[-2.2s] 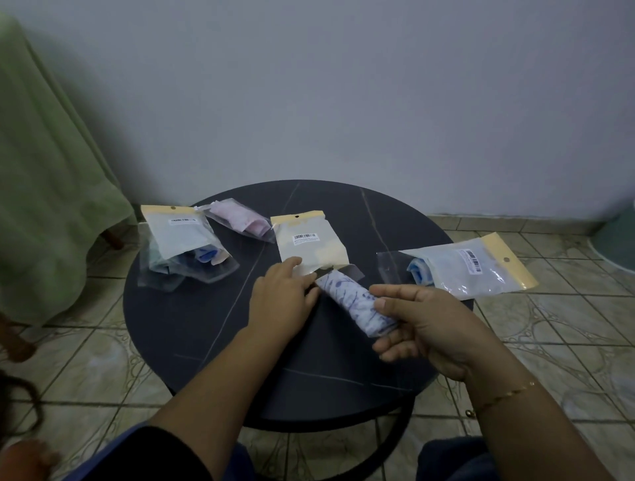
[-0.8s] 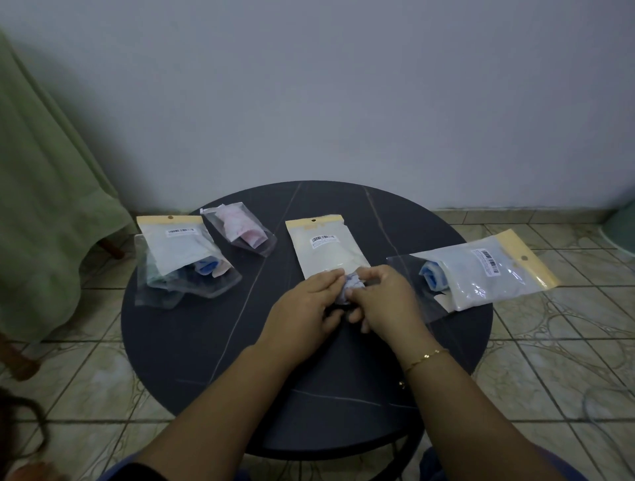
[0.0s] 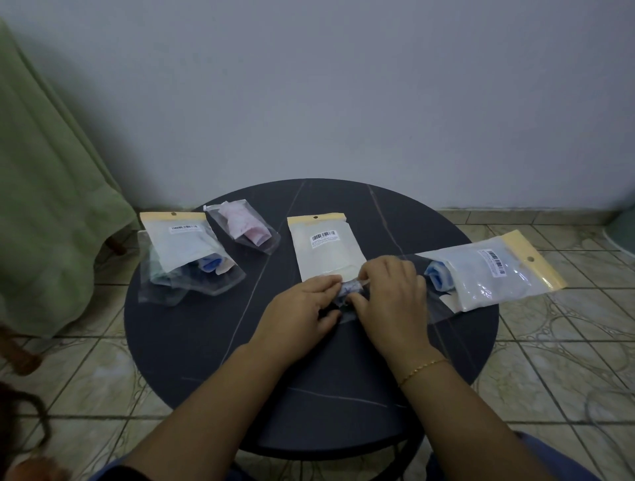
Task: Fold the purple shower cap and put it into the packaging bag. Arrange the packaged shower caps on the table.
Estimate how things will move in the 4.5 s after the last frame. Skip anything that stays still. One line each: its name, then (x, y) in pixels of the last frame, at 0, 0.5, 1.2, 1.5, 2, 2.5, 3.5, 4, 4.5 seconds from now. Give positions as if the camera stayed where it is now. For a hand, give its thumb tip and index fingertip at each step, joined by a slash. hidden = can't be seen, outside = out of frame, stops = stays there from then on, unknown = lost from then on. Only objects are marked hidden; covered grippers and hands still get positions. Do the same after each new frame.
yellow-topped packaging bag: (325, 251) (329, 258) (324, 278) (324, 278) (326, 269) (326, 272) (324, 273) (327, 271) (325, 266)
left hand: (336, 311)/(342, 278) (334, 332)/(346, 306) (264, 305)/(295, 284) (291, 327)/(301, 305) (290, 310)/(296, 301) (293, 294)/(286, 279) (289, 289)/(306, 275) (288, 286)/(287, 265) (323, 305)/(326, 270)
right hand: (353, 302)/(361, 283) (353, 304)/(348, 292) (384, 309)/(369, 283) (374, 322)/(362, 292) (361, 306)/(349, 302) (355, 298)/(361, 284) (367, 302)/(335, 272) (366, 299)/(356, 279) (332, 302)/(331, 272)

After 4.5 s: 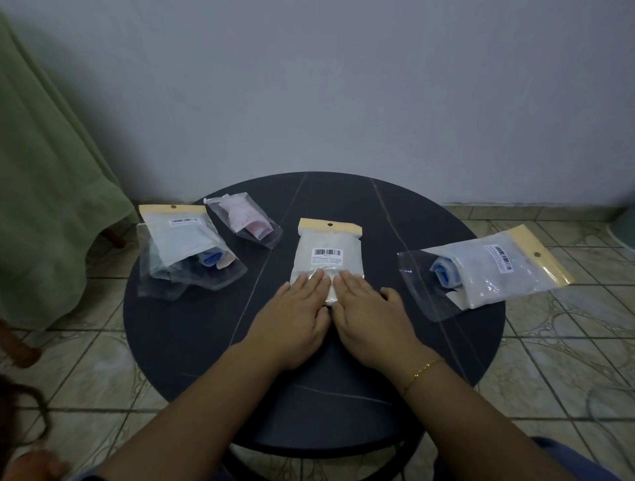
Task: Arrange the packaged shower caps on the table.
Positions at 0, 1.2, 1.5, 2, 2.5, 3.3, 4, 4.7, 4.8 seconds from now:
purple patterned shower cap: hidden (376, 207) (388, 200) stops
yellow-topped packaging bag: (328, 261) (377, 205) (390, 199) stops
yellow-topped bag with blue heart-print cap: (491, 269) (491, 269) (491, 269) (518, 266) (432, 282) (325, 282) (316, 269) (320, 272) (322, 271)
left hand: (326, 301)/(329, 265) (386, 228)/(384, 221) (398, 227)/(392, 214) (414, 249)/(419, 241) (368, 320)/(388, 268) (325, 350)/(330, 282) (319, 322)/(322, 276) (312, 325)/(326, 290) (316, 330)/(327, 293)
right hand: (335, 297)/(335, 267) (375, 224)/(369, 223) (386, 212)/(398, 207) (452, 226)/(459, 200) (403, 304)/(423, 290) (325, 325)/(314, 287) (321, 311)/(318, 270) (355, 315)/(323, 283) (355, 320)/(323, 286)

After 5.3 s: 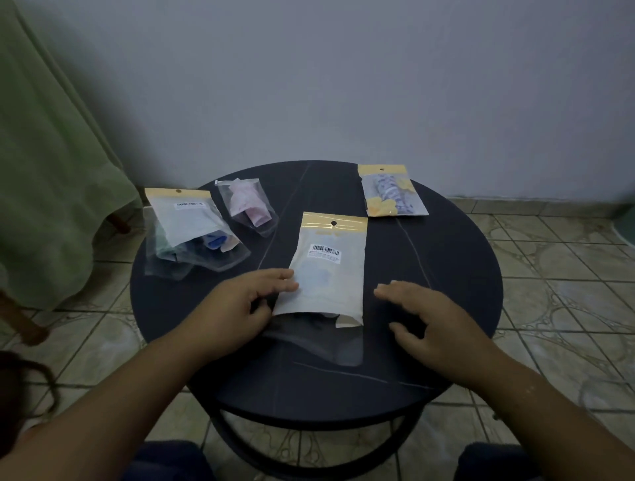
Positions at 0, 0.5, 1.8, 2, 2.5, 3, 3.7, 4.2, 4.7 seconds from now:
yellow-topped bag with blue heart-print cap: (326, 270) (327, 269) (332, 265) (332, 265) (331, 264) (331, 266) (331, 266) (338, 245) (343, 242)
left hand: (262, 305)/(301, 284) (300, 326)/(304, 301) (301, 300)/(301, 296) (303, 297)/(300, 296) (297, 286)/(307, 276) (297, 285)/(320, 268) (299, 285)/(299, 272) (310, 251)/(311, 249) (345, 259)/(349, 264)
right hand: (389, 323)/(365, 288) (359, 323)/(350, 303) (358, 303)/(367, 289) (361, 301)/(375, 275) (364, 286)/(342, 270) (368, 290)/(339, 266) (368, 298)/(357, 277) (327, 305)/(343, 259) (366, 260)/(374, 294)

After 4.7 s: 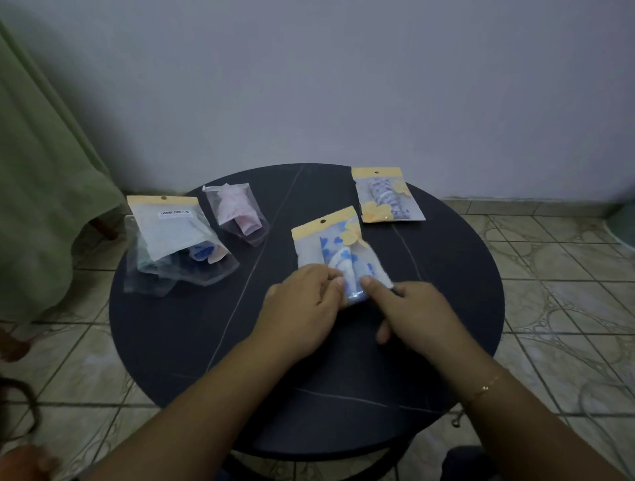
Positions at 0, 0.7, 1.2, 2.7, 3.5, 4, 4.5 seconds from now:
yellow-topped bag with blue heart-print cap: (337, 255) (329, 262) (330, 254) (376, 206) stops
clear pouch with pink cap: (237, 211) (237, 211) (237, 211) (237, 211) (235, 212) (251, 215) (320, 264)
left hand: (339, 272)/(343, 276) (342, 280)/(325, 240) (365, 263)/(350, 255) (355, 249)/(351, 210) (232, 269)/(222, 234) (251, 258)/(250, 241) (316, 321)/(328, 293)
right hand: (362, 273)/(371, 309) (339, 264)/(344, 241) (359, 224)/(350, 229) (359, 257)/(363, 224) (242, 277)/(237, 244) (256, 267)/(257, 246) (329, 331)/(307, 315)

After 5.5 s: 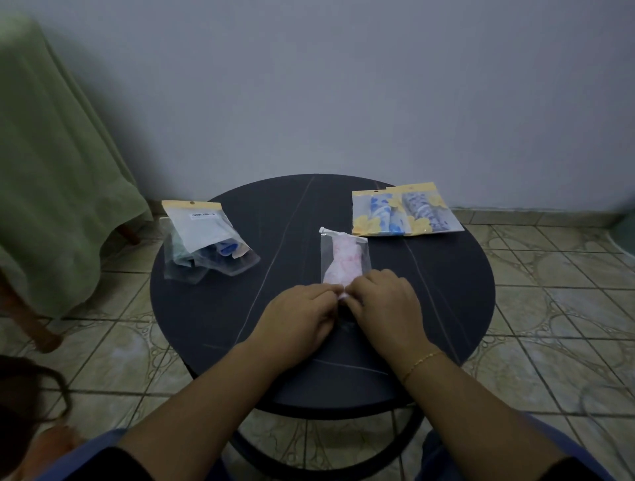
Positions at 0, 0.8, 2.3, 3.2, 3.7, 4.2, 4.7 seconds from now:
clear pouch with pink cap: (344, 263) (344, 266) (324, 250) (331, 209) (337, 203) (332, 206) (332, 206)
left hand: (331, 315)/(329, 320) (327, 299)/(329, 283) (318, 257)/(314, 268) (336, 232)/(340, 214) (332, 231)/(335, 212) (311, 259)/(305, 227) (299, 296)/(291, 263)
right hand: (345, 300)/(356, 302) (352, 300)/(350, 288) (339, 289)/(330, 259) (359, 242)/(365, 217) (351, 238)/(363, 214) (322, 271)/(327, 238) (307, 314)/(306, 275)

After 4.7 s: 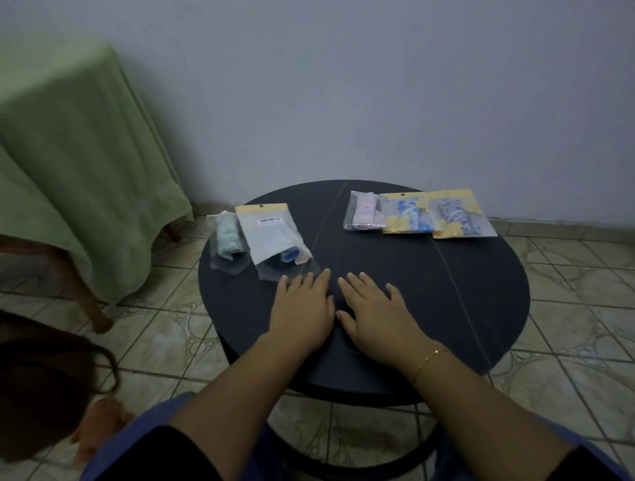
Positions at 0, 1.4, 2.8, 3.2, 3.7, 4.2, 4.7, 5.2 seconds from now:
yellow-topped bag with dark blue cap: (272, 236) (323, 247) (335, 253) (335, 253) (337, 257) (321, 243) (317, 211) (325, 201)
left hand: (331, 291)/(325, 260) (301, 311)/(313, 288) (308, 272)/(297, 293) (309, 282)/(324, 265) (309, 277)/(300, 265) (314, 251)/(309, 249) (328, 244)/(314, 207) (320, 228)/(327, 202)
right hand: (339, 307)/(339, 272) (374, 299)/(353, 264) (362, 276)/(365, 274) (367, 275)/(344, 263) (370, 274)/(362, 267) (348, 269)/(344, 254) (335, 248)/(318, 225) (356, 235)/(362, 212)

